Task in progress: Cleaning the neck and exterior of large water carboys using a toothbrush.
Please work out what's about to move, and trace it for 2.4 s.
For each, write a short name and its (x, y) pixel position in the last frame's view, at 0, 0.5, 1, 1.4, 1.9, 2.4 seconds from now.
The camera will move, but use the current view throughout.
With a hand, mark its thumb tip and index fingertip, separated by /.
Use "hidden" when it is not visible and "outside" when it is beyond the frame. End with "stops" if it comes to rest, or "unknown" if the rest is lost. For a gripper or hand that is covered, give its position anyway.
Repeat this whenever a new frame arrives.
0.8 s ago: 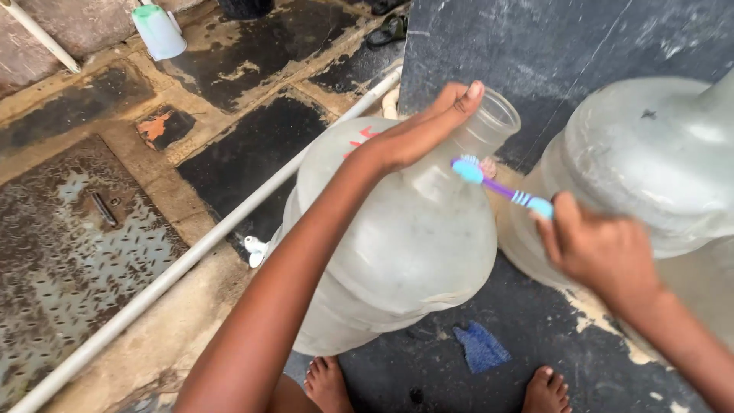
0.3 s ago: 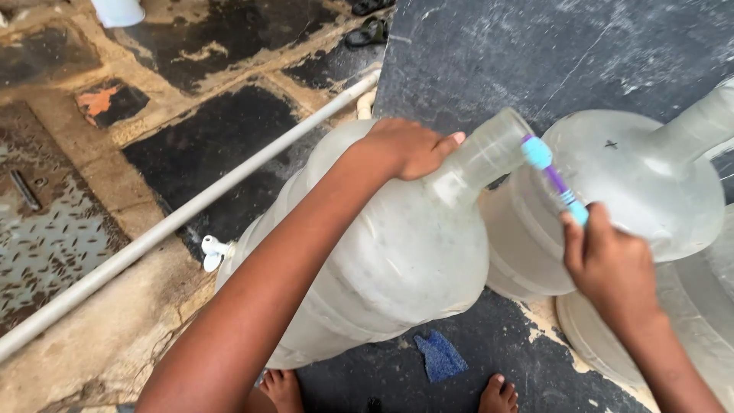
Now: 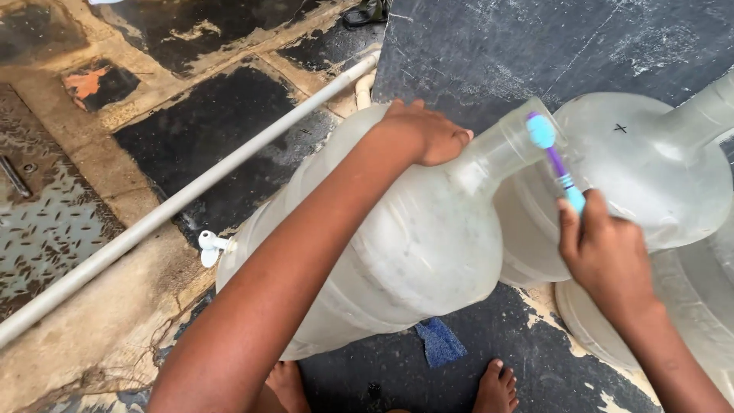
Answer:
purple and light blue toothbrush: (560, 166) (555, 172) (491, 207) (529, 173) (524, 207) (507, 190)
translucent water carboy with red lettering and white tap: (384, 235) (382, 240) (372, 249) (380, 268) (371, 260) (386, 285)
left hand: (467, 131)/(460, 127) (439, 129)/(434, 122) (425, 146)/(419, 143) (421, 173)/(410, 154) (404, 167)/(390, 143) (425, 201)/(417, 172)
right hand: (543, 219)/(561, 224) (546, 229)/(568, 232) (526, 241)/(550, 237) (535, 224)/(558, 231) (562, 249)/(579, 246) (537, 247)/(560, 241)

